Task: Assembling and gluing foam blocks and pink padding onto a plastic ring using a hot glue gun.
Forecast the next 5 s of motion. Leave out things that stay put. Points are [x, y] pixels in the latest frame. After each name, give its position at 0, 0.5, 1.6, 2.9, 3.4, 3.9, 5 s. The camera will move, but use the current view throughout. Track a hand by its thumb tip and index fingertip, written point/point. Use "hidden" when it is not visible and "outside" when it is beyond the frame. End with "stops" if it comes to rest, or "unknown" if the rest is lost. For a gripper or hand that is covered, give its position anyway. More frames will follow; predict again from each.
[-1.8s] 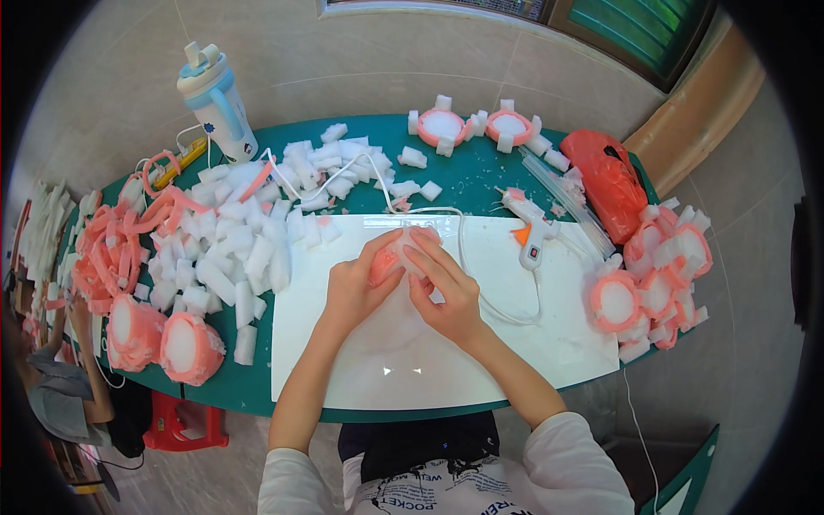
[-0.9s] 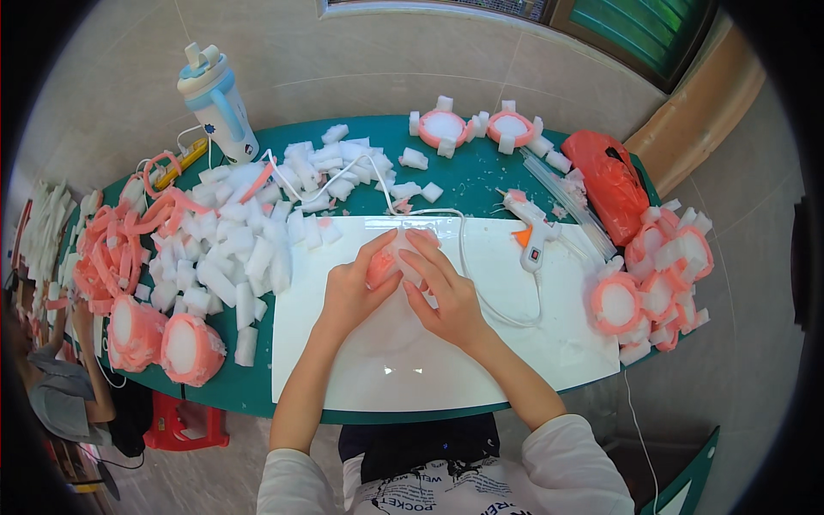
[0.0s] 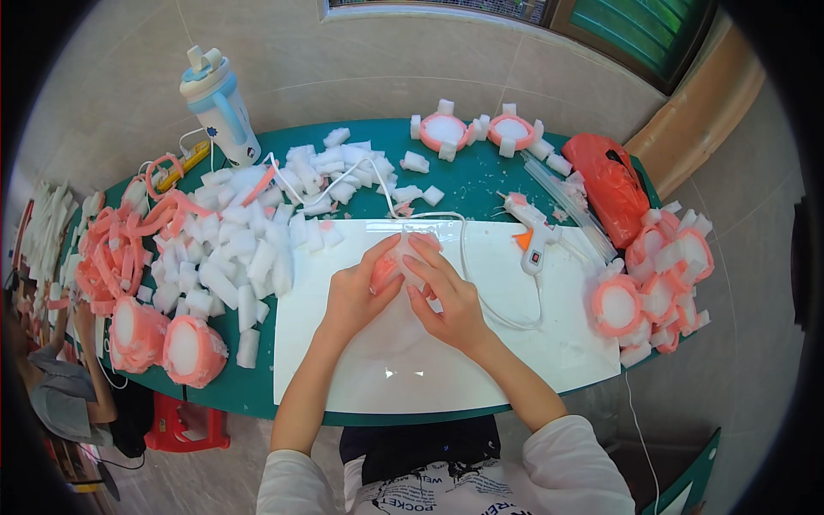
pink padded ring with white foam blocks: [404, 265] [408, 265] [428, 267] [411, 264] [417, 262] [415, 260] [423, 231]
left hand: [400, 280]/[394, 234] [402, 281]/[400, 237] [417, 280]/[417, 239] [411, 281]/[410, 248] [412, 275]/[411, 237] [408, 282]/[389, 227] [369, 252]/[371, 238]
right hand: [412, 291]/[409, 258] [415, 289]/[412, 258] [437, 285]/[429, 260] [428, 286]/[422, 262] [425, 284]/[424, 255] [436, 288]/[444, 250] [460, 255]/[478, 222]

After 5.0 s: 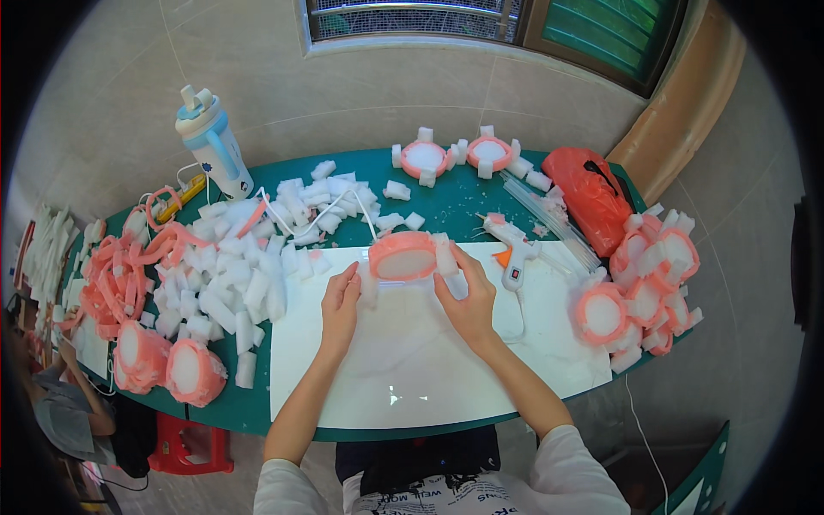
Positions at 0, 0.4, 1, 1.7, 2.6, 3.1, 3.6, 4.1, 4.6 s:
pink padded ring with white foam blocks: [403, 256] [402, 256] [380, 275] [403, 284] [402, 291] stops
left hand: [355, 278]/[357, 265] [345, 276]/[353, 261] [343, 293]/[346, 256] [381, 316]/[383, 278] [389, 312]/[384, 277] [389, 309]/[388, 281] stops
right hand: [439, 277]/[453, 244] [439, 276]/[452, 246] [406, 308]/[407, 296] [424, 290]/[432, 269] [420, 300]/[425, 275] [431, 299]/[428, 282] [426, 301]/[432, 287] [433, 304]/[427, 277] [426, 300]/[424, 281]

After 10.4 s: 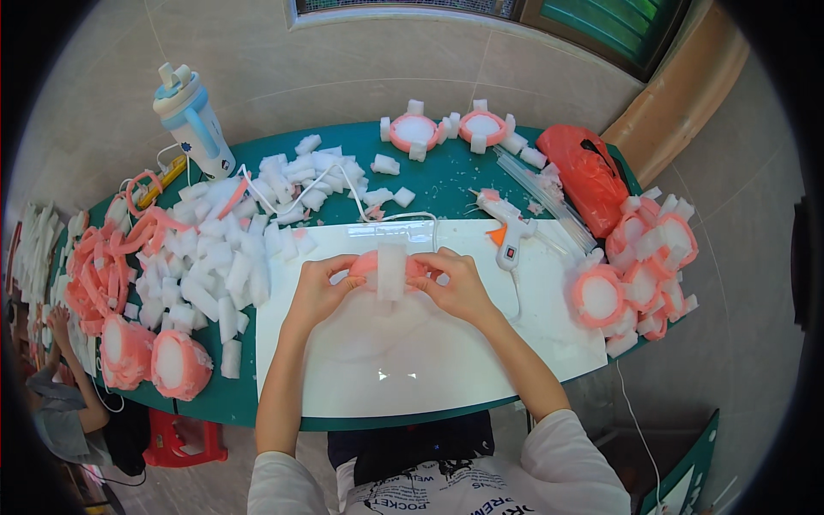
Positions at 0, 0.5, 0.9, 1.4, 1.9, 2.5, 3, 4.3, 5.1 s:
pink padded ring with white foam blocks: [389, 272] [389, 272] [390, 272] [393, 266] [453, 203] [529, 150] [537, 160] [525, 159] [525, 159]
pink padded ring with white foam blocks: [676, 238] [676, 238] [676, 238] [676, 238] [676, 238] [676, 238] [676, 238] [695, 222] [386, 273]
left hand: [363, 282]/[360, 262] [364, 281]/[360, 261] [363, 288]/[361, 268] [367, 280]/[364, 254] [332, 251]/[331, 235] [353, 264]/[350, 261] [364, 271]/[361, 270] [360, 273]/[358, 270] [361, 287]/[367, 255]
right hand: [409, 285]/[411, 260] [410, 282]/[411, 259] [414, 280]/[414, 257] [418, 278]/[420, 254] [480, 218]/[479, 207] [543, 158]/[541, 162] [556, 167]/[555, 168] [712, 229]/[707, 231] [422, 291]/[422, 264]

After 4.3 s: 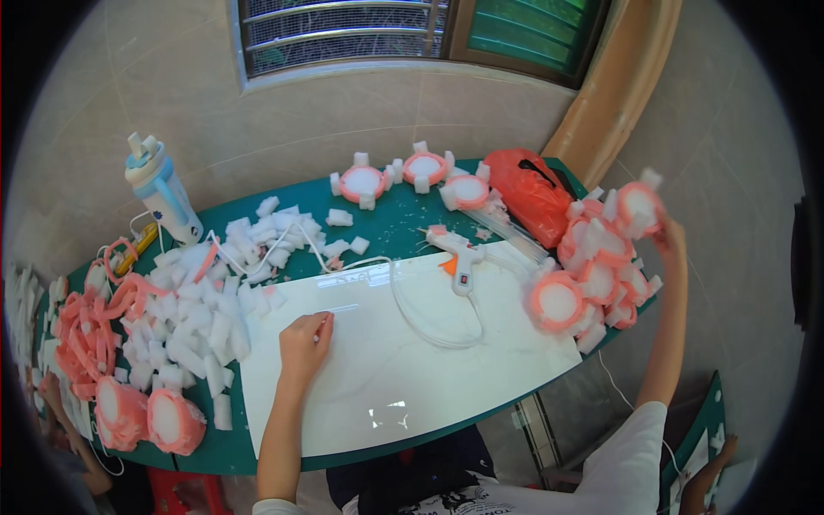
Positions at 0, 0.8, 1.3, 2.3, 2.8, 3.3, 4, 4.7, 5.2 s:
pink padded ring with white foam blocks: [639, 209] [345, 315] [345, 312] [321, 303] [324, 304] [324, 305] [318, 306] [358, 333] [358, 333]
white hot glue gun: [460, 254] [460, 254] [460, 250] [400, 301] [400, 301] [401, 299] [417, 281] [411, 288] [408, 294]
small pink foam scrap: [436, 230] [436, 230] [435, 231] [358, 298] [358, 298] [358, 296] [378, 272] [383, 264] [379, 276]
left hand: [328, 320]/[326, 318] [330, 331]/[331, 302] [337, 326]/[330, 304] [322, 318]/[309, 303] [326, 320]/[314, 303] [326, 319]/[314, 302] [304, 311]/[300, 304] [364, 289]/[357, 286] [367, 290]/[362, 284]
right hand: [658, 209]/[654, 212] [385, 327]/[382, 304] [456, 272]/[476, 265] [407, 341]/[394, 325] [405, 343]/[400, 331] [408, 340]/[408, 335] [419, 322]/[402, 303] [415, 309]/[417, 282] [408, 316]/[413, 284]

